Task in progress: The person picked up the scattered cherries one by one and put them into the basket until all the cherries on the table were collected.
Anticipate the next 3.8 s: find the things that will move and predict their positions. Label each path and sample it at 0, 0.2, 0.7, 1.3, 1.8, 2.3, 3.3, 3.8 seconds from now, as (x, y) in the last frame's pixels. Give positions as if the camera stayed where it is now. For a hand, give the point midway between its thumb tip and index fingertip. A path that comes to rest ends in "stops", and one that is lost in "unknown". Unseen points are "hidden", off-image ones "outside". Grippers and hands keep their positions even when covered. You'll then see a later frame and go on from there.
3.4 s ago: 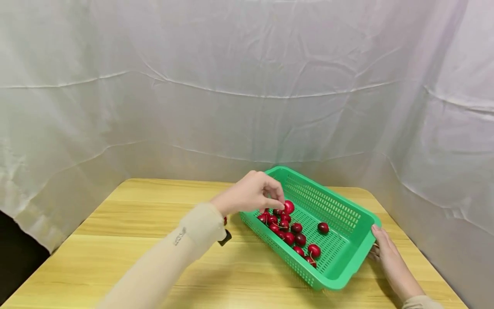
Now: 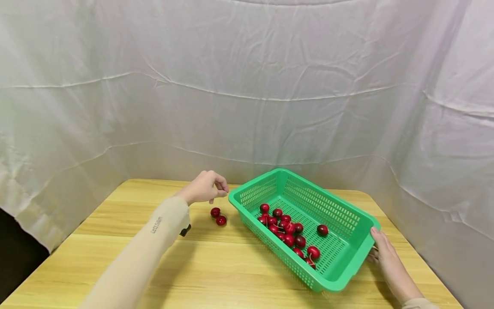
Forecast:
red cherry: (221, 221) (221, 221) (221, 221) (219, 222) (221, 219) (219, 219) (226, 199) (262, 193)
left hand: (228, 196) (221, 200) (211, 214) (213, 222) (211, 222) (207, 220) (216, 196) (252, 190)

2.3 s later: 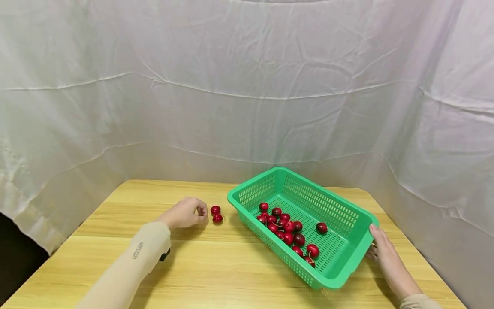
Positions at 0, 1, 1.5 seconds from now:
red cherry: (218, 219) (225, 200) (261, 193)
left hand: (206, 220) (215, 196) (251, 190)

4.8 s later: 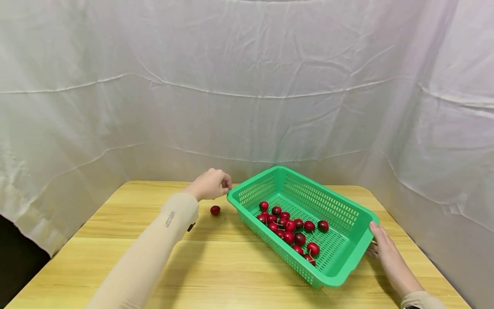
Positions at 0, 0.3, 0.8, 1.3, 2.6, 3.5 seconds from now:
red cherry: (215, 210) (215, 210) hidden hidden (216, 199) (266, 181)
left hand: (230, 191) (225, 203) (222, 215) (223, 216) (214, 193) (266, 174)

